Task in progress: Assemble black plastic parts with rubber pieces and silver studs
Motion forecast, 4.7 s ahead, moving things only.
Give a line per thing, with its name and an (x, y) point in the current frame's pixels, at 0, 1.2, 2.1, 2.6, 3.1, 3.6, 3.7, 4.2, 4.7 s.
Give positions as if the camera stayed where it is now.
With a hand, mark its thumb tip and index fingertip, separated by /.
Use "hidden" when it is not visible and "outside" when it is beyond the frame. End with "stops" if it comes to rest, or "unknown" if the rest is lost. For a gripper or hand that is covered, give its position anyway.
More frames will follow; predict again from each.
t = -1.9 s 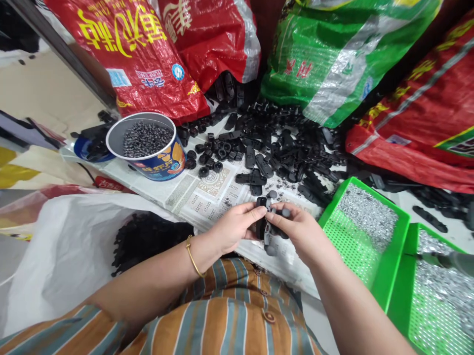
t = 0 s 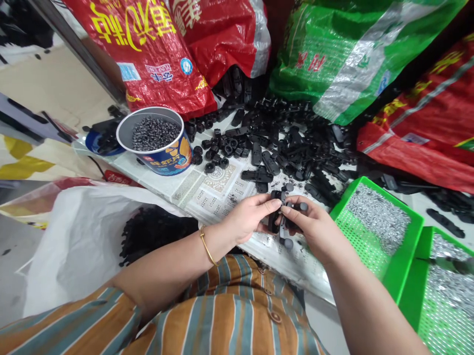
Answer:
black plastic housing: (275, 210) (275, 217) (273, 216) (271, 215) (273, 215) (271, 215) (272, 214) (265, 217) (263, 212)
black knobbed rubber piece: (287, 214) (284, 217) (283, 222) (280, 223) (282, 223) (280, 222) (280, 220) (270, 223) (269, 217)
left hand: (283, 202)/(284, 205) (280, 203)/(281, 204) (283, 227)/(279, 194) (280, 230)/(279, 197) (279, 229)/(277, 194) (276, 231)/(276, 193) (278, 232)/(278, 192) (270, 225)/(270, 199) (270, 212)/(265, 195)
right hand: (281, 206)/(284, 205) (282, 210)/(285, 202) (278, 212)/(287, 209) (276, 212)/(284, 209) (279, 211)/(286, 208) (277, 211)/(288, 209) (276, 211)/(286, 209) (272, 214)/(275, 210) (340, 170)/(337, 171)

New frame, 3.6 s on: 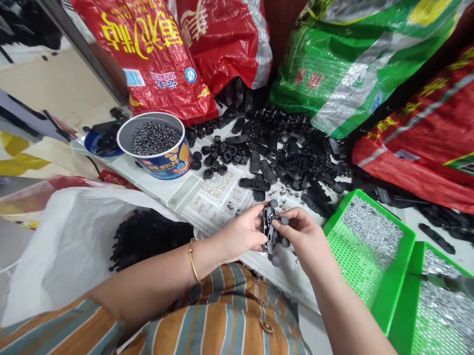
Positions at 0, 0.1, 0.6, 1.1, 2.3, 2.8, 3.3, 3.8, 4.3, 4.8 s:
black plastic housing: (267, 225) (268, 224) (261, 226) (259, 221) (262, 199) (273, 205) (286, 211) (285, 213) (280, 213) (279, 215)
black knobbed rubber piece: (276, 232) (276, 231) (266, 232) (265, 227) hidden hidden hidden hidden hidden hidden
black plastic cover plate: hidden hidden hidden (333, 187) (280, 216) (289, 218) (299, 219) (294, 216) (289, 218) (284, 219)
left hand: (271, 241)/(273, 202) (274, 243)/(275, 202) (266, 235)/(267, 208) (266, 221)/(262, 204) (271, 206)/(258, 186) unknown
right hand: (273, 221)/(284, 220) (272, 221)/(283, 219) (268, 223)/(271, 219) (336, 183)/(333, 183) (289, 220)/(291, 218) unknown

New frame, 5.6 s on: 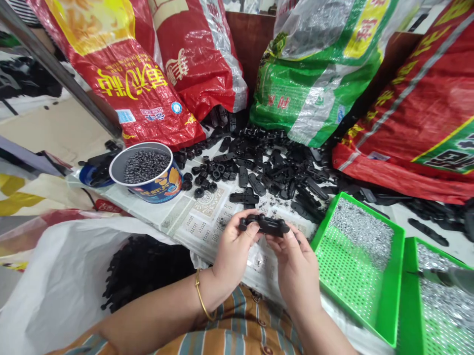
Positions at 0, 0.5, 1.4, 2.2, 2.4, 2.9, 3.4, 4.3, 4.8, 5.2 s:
black plastic housing: (264, 224) (267, 225) (267, 227) (276, 232) (274, 232) (268, 249) (275, 242) (277, 248) (283, 252) (294, 272)
black plastic cover plate: (270, 227) (267, 228) (267, 230) (276, 235) (274, 235) hidden hidden hidden hidden hidden
left hand: (255, 223)/(255, 213) (254, 220)/(253, 215) (254, 224)/(251, 219) (261, 229)/(257, 221) (260, 226)/(256, 220) (274, 241)/(276, 236) (262, 248)/(262, 237) (269, 254)/(266, 249) (271, 257)/(266, 256) (288, 281)/(290, 268)
right hand: (287, 230)/(283, 225) (278, 235)/(281, 227) (282, 235)/(282, 228) (294, 236)/(285, 231) (288, 236)/(283, 229) (284, 251)/(274, 234) (287, 255)/(293, 248) (297, 258)/(298, 253) (300, 263)/(300, 258) (308, 280)/(309, 276)

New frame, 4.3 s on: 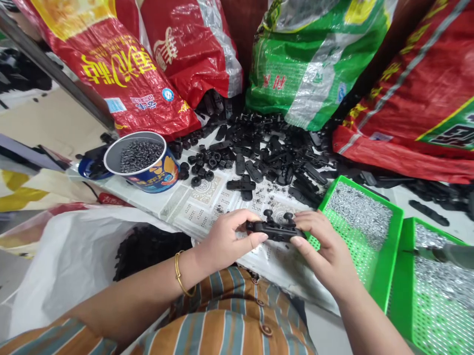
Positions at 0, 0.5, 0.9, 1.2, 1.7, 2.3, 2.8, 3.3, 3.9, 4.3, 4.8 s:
black plastic housing: (273, 230) (278, 233) (288, 252) (301, 247) (309, 250) (310, 246) (311, 245) (311, 245) (310, 246) (310, 244) (312, 239)
grey electric screwdriver: (453, 254) (453, 254) (453, 254) (453, 254) hidden outside outside hidden hidden hidden hidden
left hand: (264, 236)/(262, 232) (266, 238)/(262, 237) (283, 260)/(286, 248) (302, 256)/(296, 255) (315, 248)/(308, 248) (315, 245)/(309, 245) (319, 243)/(309, 245) (316, 244)/(309, 244) (315, 243)/(310, 244) (316, 245)/(311, 244) (319, 246)/(313, 245)
right hand: (293, 239)/(293, 235) (295, 243)/(295, 239) (302, 258)/(304, 255) (424, 273)/(469, 259) outside outside/(466, 232) outside/(459, 232) outside unknown

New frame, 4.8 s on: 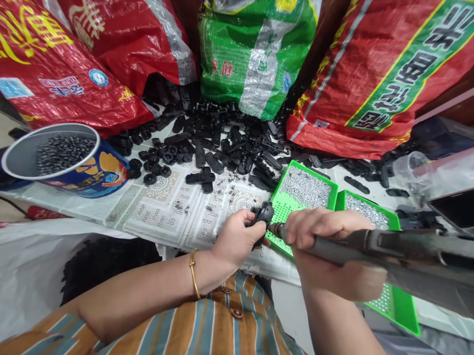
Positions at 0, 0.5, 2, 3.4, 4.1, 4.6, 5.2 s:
black plastic housing: (261, 219) (264, 221) (259, 237) (263, 217) (290, 216) (262, 214) (263, 221)
grey electric screwdriver: (385, 256) (436, 238) (405, 226) (396, 197) (384, 202) (395, 195) (377, 190)
left hand: (266, 224)/(262, 224) (270, 222)/(263, 214) (266, 228)/(263, 219) (272, 210)/(270, 198) (276, 228)/(272, 228) (249, 218)/(244, 222) (252, 225)/(249, 227)
right hand: (366, 263)/(320, 236) outside/(403, 210) outside/(372, 203) (321, 199)/(319, 203) (315, 195)/(324, 195) (372, 187)/(346, 182) (353, 182)/(335, 180)

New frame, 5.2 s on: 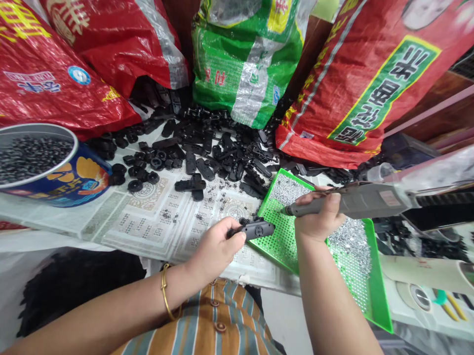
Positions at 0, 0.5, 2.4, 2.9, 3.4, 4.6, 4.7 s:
black plastic housing: (253, 230) (251, 230) (252, 221) (265, 235) (183, 238) (138, 213) (144, 213)
grey electric screwdriver: (355, 202) (353, 238) (426, 280) hidden hidden hidden hidden
left hand: (243, 235)/(240, 237) (246, 239)/(244, 238) (241, 227)/(238, 230) (245, 251)/(249, 240) (169, 240)/(192, 234) (129, 213)/(139, 208) (135, 213)/(145, 207)
right hand: (335, 194)/(320, 191) (426, 252)/(347, 218) outside/(416, 244) unknown

